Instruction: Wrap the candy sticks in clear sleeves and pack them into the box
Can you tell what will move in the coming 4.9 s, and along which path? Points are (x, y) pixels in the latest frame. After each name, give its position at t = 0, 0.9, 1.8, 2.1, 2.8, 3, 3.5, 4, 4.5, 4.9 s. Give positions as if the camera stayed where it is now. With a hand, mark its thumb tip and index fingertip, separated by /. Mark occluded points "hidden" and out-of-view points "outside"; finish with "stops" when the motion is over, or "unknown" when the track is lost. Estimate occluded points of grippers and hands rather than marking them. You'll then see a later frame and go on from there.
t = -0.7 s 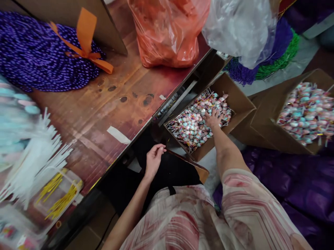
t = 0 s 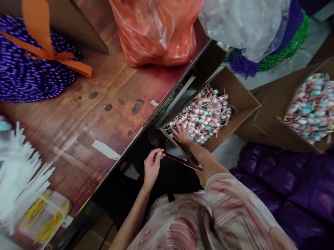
left hand: (161, 150)/(163, 150) (163, 150)/(165, 149) (169, 147)/(171, 147) (169, 148)/(171, 147) (170, 148)/(173, 148) stops
right hand: (174, 136)/(171, 128) (170, 130)/(169, 123) (208, 92)/(210, 92) unknown

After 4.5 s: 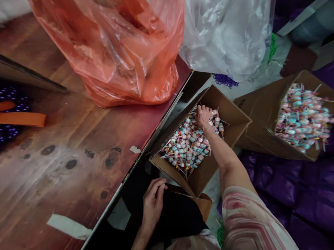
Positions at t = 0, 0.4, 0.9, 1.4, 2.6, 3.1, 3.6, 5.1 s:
right hand: (199, 111)/(197, 108) (194, 119)/(189, 113) (186, 119)/(190, 111) (184, 122)/(184, 118) (201, 126)/(203, 125) (203, 140)/(209, 131) (205, 128)/(215, 125) (199, 126)/(204, 121)

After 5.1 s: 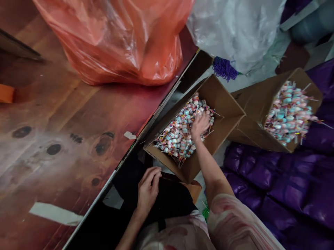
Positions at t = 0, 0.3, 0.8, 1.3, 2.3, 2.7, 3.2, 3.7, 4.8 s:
left hand: (158, 174)/(163, 170) (159, 174)/(164, 171) (157, 176)/(161, 174) (155, 178)/(159, 176) (120, 213)/(134, 204) unknown
right hand: (196, 117)/(201, 112) (176, 125)/(180, 118) (193, 127)/(197, 122) (194, 126)/(202, 124) (181, 110)/(184, 109) (146, 162)/(147, 147) outside unknown

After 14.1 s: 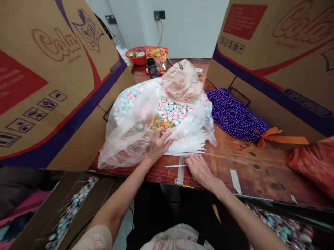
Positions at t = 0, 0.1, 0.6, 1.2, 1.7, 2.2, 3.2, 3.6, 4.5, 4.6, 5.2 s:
large clear plastic bag of marshmallows and gummies: (156, 124) (153, 124) (156, 122) (157, 129) (157, 131) (153, 131) (155, 128) stops
white candy stick: hidden hidden hidden hidden hidden hidden hidden hidden (194, 140) (190, 140) (187, 138)
left hand: (172, 139)/(171, 133) (170, 141)/(167, 130) (158, 144)/(163, 143) (163, 158)/(170, 149) (167, 167)/(173, 154) (168, 158)/(169, 146) (180, 137)/(182, 135) (182, 141)/(185, 141) (182, 139)/(183, 131) (184, 142)/(184, 133) (178, 138)/(177, 134)
right hand: (191, 163)/(187, 167) (191, 162)/(187, 166) (186, 160)/(186, 165) (182, 162)/(183, 164) (183, 162)/(183, 164) (184, 137)/(177, 137) (194, 141)/(191, 144) (194, 140)/(191, 143) (192, 140)/(189, 140) (187, 141)/(185, 140) (186, 143)/(183, 137)

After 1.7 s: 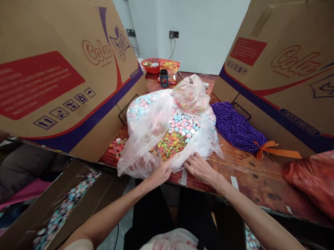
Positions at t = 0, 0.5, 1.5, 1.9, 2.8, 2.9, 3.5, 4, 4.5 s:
white candy stick: hidden hidden hidden hidden (200, 145) (197, 144) (194, 142) (182, 146) (181, 148)
blue and white marshmallow: hidden hidden hidden hidden (188, 139) (189, 142) (183, 141) (177, 137) (179, 140)
left hand: (172, 168)/(179, 156) (174, 159)/(176, 148) (187, 141)/(188, 139) (188, 145)/(190, 145) (189, 143)/(189, 136) (191, 145)/(191, 138) (186, 141)/(185, 138) (178, 137)/(177, 134) (179, 142)/(180, 139)
right hand: (188, 164)/(187, 166) (191, 141)/(185, 141) (199, 146)/(196, 149) (199, 146)/(196, 148) (198, 145)/(195, 144) (193, 145)/(191, 144) (193, 146)/(190, 141) (189, 156)/(183, 148) (185, 156)/(179, 149)

